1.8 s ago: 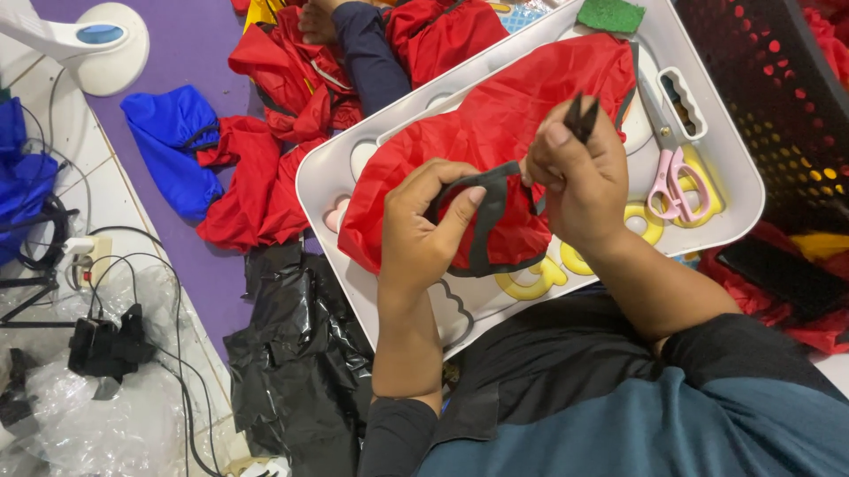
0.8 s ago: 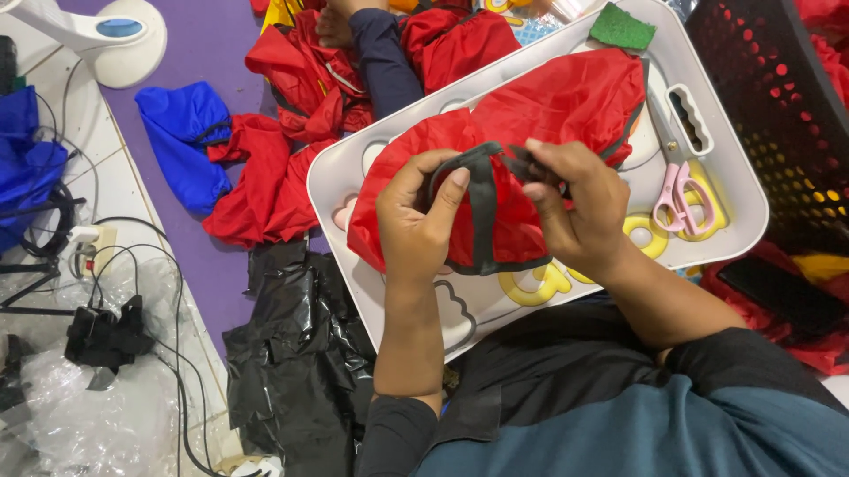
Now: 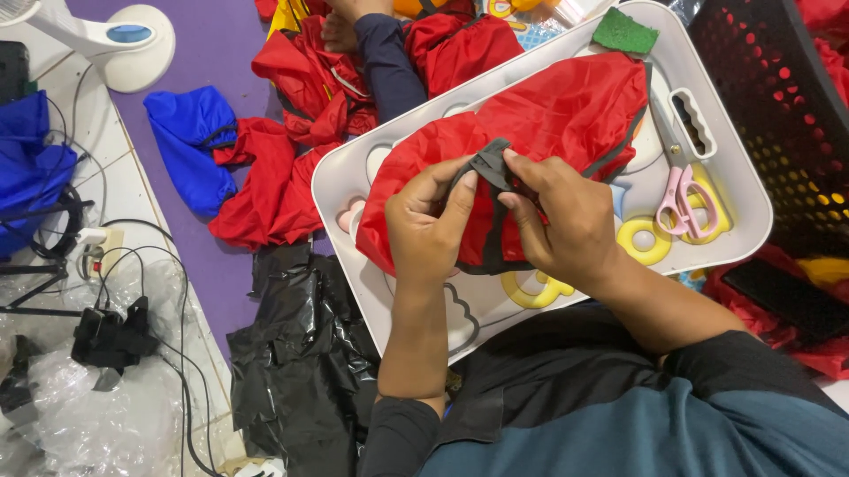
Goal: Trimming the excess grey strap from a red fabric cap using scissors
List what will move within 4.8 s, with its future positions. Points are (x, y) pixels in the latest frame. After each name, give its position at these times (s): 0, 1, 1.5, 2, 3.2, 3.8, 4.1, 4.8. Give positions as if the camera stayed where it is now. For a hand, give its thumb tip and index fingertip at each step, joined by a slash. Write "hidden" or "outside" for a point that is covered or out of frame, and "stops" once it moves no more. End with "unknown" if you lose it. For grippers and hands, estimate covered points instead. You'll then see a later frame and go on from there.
black thread snips: (515, 182) (560, 160) (549, 168) (533, 173) (515, 185) (516, 187) (511, 191) (530, 187)
left hand: (472, 178)/(479, 158) (472, 178)/(485, 167) (517, 198)/(494, 155) (491, 183)/(481, 166) (482, 183)/(470, 171) (485, 183)/(476, 174) stops
right hand: (505, 191)/(506, 155) (546, 176)/(550, 142) (518, 185)/(517, 170) (501, 189)/(501, 176) (510, 191)/(506, 162) (509, 193)/(505, 159) (508, 199)/(505, 171) (516, 196)/(517, 158)

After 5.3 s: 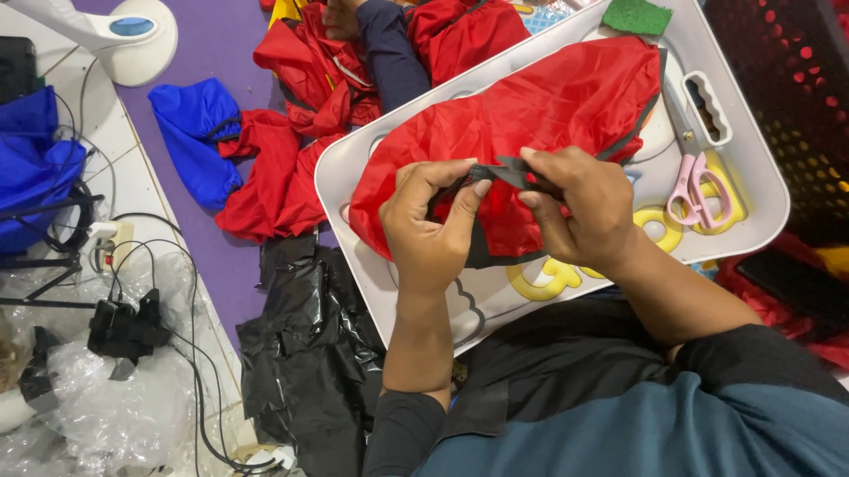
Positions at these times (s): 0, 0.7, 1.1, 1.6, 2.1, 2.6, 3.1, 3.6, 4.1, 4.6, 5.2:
black thread snips: (533, 179) (515, 186) (512, 186) (515, 185) (518, 186) (511, 191) (526, 186) (511, 192) stops
left hand: (486, 179)/(474, 170) (485, 186)/(476, 177) (485, 186)/(476, 177) (488, 188)/(476, 176) (483, 183)/(480, 175) (478, 187)/(483, 180) stops
right hand: (522, 187)/(521, 149) (509, 195)/(505, 161) (507, 196)/(503, 165) (513, 194)/(507, 162) (513, 196)/(509, 161) (513, 200)/(510, 169) (523, 197)/(520, 163) (515, 202)/(511, 168) stops

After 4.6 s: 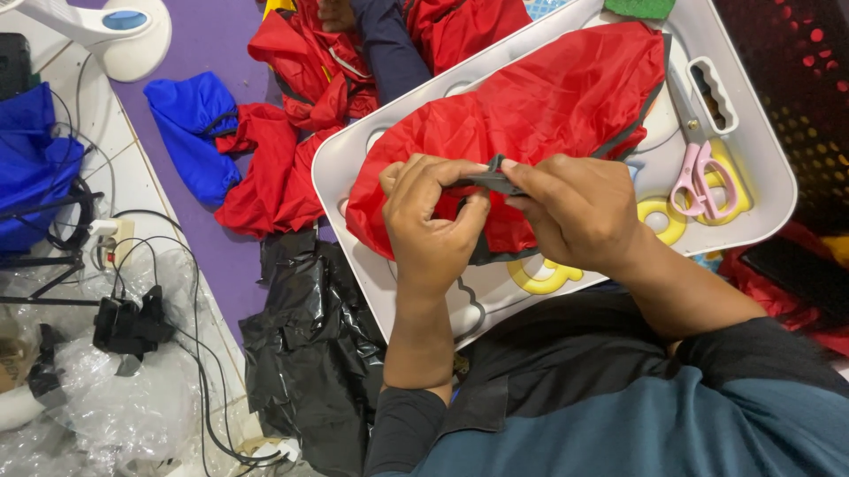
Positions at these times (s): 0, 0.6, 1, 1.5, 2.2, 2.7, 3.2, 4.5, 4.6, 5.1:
red fabric cap with grey trim: (507, 129) (505, 131) (505, 131) (506, 134) (511, 136) (509, 135) (508, 131) (466, 142) (463, 146) (452, 156)
black thread snips: (507, 184) (511, 184) (529, 183) (565, 156) (553, 177) (557, 177) (569, 169) (535, 142) (526, 141) (492, 170)
left hand: (482, 179)/(487, 173) (479, 180)/(485, 172) (481, 180)/(488, 170) (489, 184)/(486, 175) (502, 190)/(489, 170) (491, 182)/(491, 181) (490, 171)/(490, 184) (457, 170)/(452, 168) (453, 176)/(442, 174) (422, 197)/(418, 191)
right hand: (512, 193)/(509, 164) (515, 194)/(509, 161) (523, 192)/(518, 152) (560, 175)/(549, 124) (518, 185)/(519, 173) (522, 180)/(524, 172) (531, 161)/(526, 153) (499, 159)/(504, 149) (495, 160)/(500, 148) (488, 184)/(481, 155)

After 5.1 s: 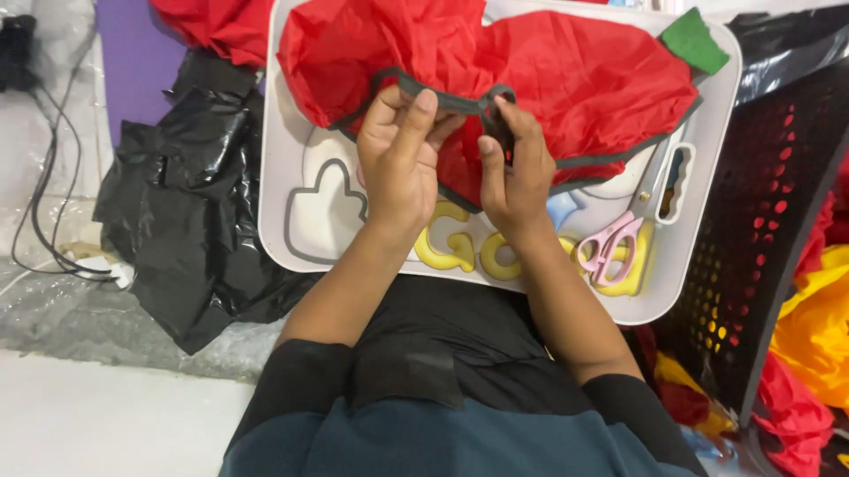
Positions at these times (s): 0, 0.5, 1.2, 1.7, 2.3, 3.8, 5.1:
red fabric cap with grey trim: (484, 82) (480, 94) (442, 106) (362, 146) (332, 170) (313, 134) (482, 113)
black thread snips: (499, 127) (485, 135) (491, 139) (417, 153) (407, 145) (385, 157) (572, 140)
left hand: (426, 105)/(424, 96) (425, 112)/(422, 113) (406, 118)/(404, 110) (347, 157)/(341, 148) (308, 155)/(293, 111) (298, 156)/(286, 130) (482, 141)/(484, 124)
right hand: (485, 138)/(500, 104) (476, 145)/(487, 108) (484, 148)/(492, 119) (432, 171)/(421, 136) (410, 159)/(394, 127) (385, 168)/(384, 149) (537, 92)/(525, 96)

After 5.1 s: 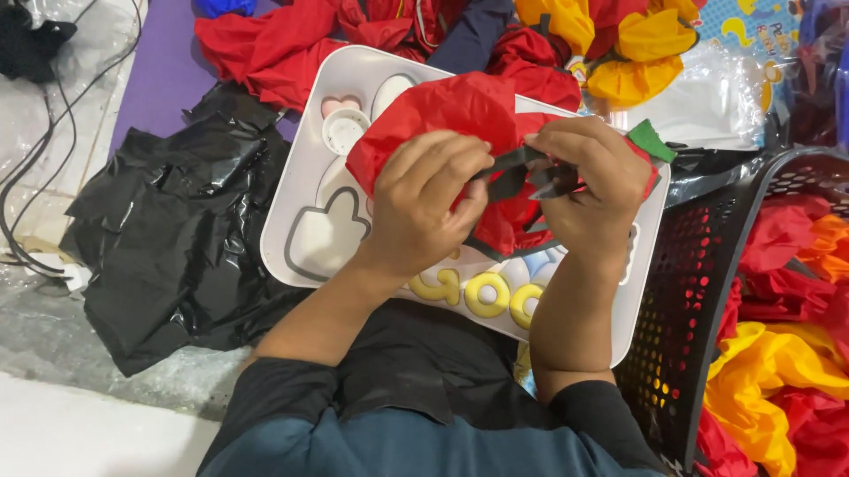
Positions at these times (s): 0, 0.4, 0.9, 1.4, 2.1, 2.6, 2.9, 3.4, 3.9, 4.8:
red fabric cap with grey trim: (494, 146) (490, 197) (479, 183) (466, 165) (456, 156) (445, 152) (428, 158) (420, 155) (426, 154) (461, 165)
black thread snips: (557, 183) (576, 158) (577, 144) (553, 141) (541, 181) (552, 167) (545, 163) (498, 182) (483, 174) (547, 146)
left hand: (491, 167)/(497, 153) (452, 167)/(467, 172) (429, 163)/(447, 151) (432, 164)/(429, 152) (390, 150)/(409, 183) (395, 145)/(411, 170) (397, 151)/(409, 180) (401, 160)/(414, 190) (405, 157)/(411, 187) (420, 154)/(427, 140)
right hand: (536, 141)/(528, 141) (538, 141)/(530, 146) (537, 129)/(531, 128) (515, 156)/(521, 126) (538, 119)/(536, 124) (527, 118)/(531, 122) (511, 171)/(533, 133) (468, 188)/(478, 156) (456, 172)/(469, 155) (517, 139)/(525, 145)

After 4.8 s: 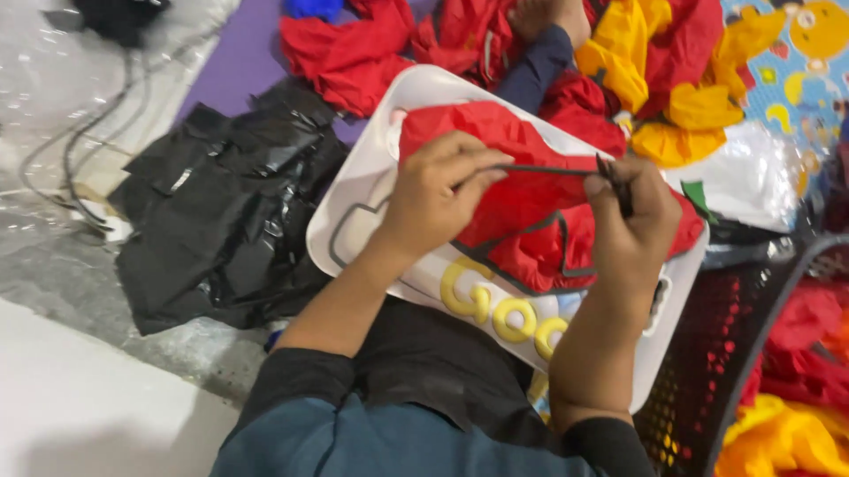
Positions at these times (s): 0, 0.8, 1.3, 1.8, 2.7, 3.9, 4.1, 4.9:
red fabric cap with grey trim: (533, 192) (544, 212) (541, 217) (541, 198) (544, 177) (535, 170) (539, 173) (565, 165)
black thread snips: (617, 188) (601, 169) (588, 202) (639, 199) (637, 193) (540, 186) (565, 192) (655, 188)
left hand: (501, 175)/(510, 163) (491, 201)/(504, 193) (497, 198)/(525, 196) (480, 163)/(484, 169) (477, 167)/(460, 116) (472, 169)/(466, 132) (484, 176)/(474, 144) (521, 174)/(526, 186)
right hand: (588, 176)/(595, 184) (577, 162)/(599, 148) (550, 181)/(564, 166) (602, 183)/(606, 179) (589, 178)/(607, 170) (533, 189)/(550, 177) (564, 200)/(580, 173) (636, 186)/(640, 173)

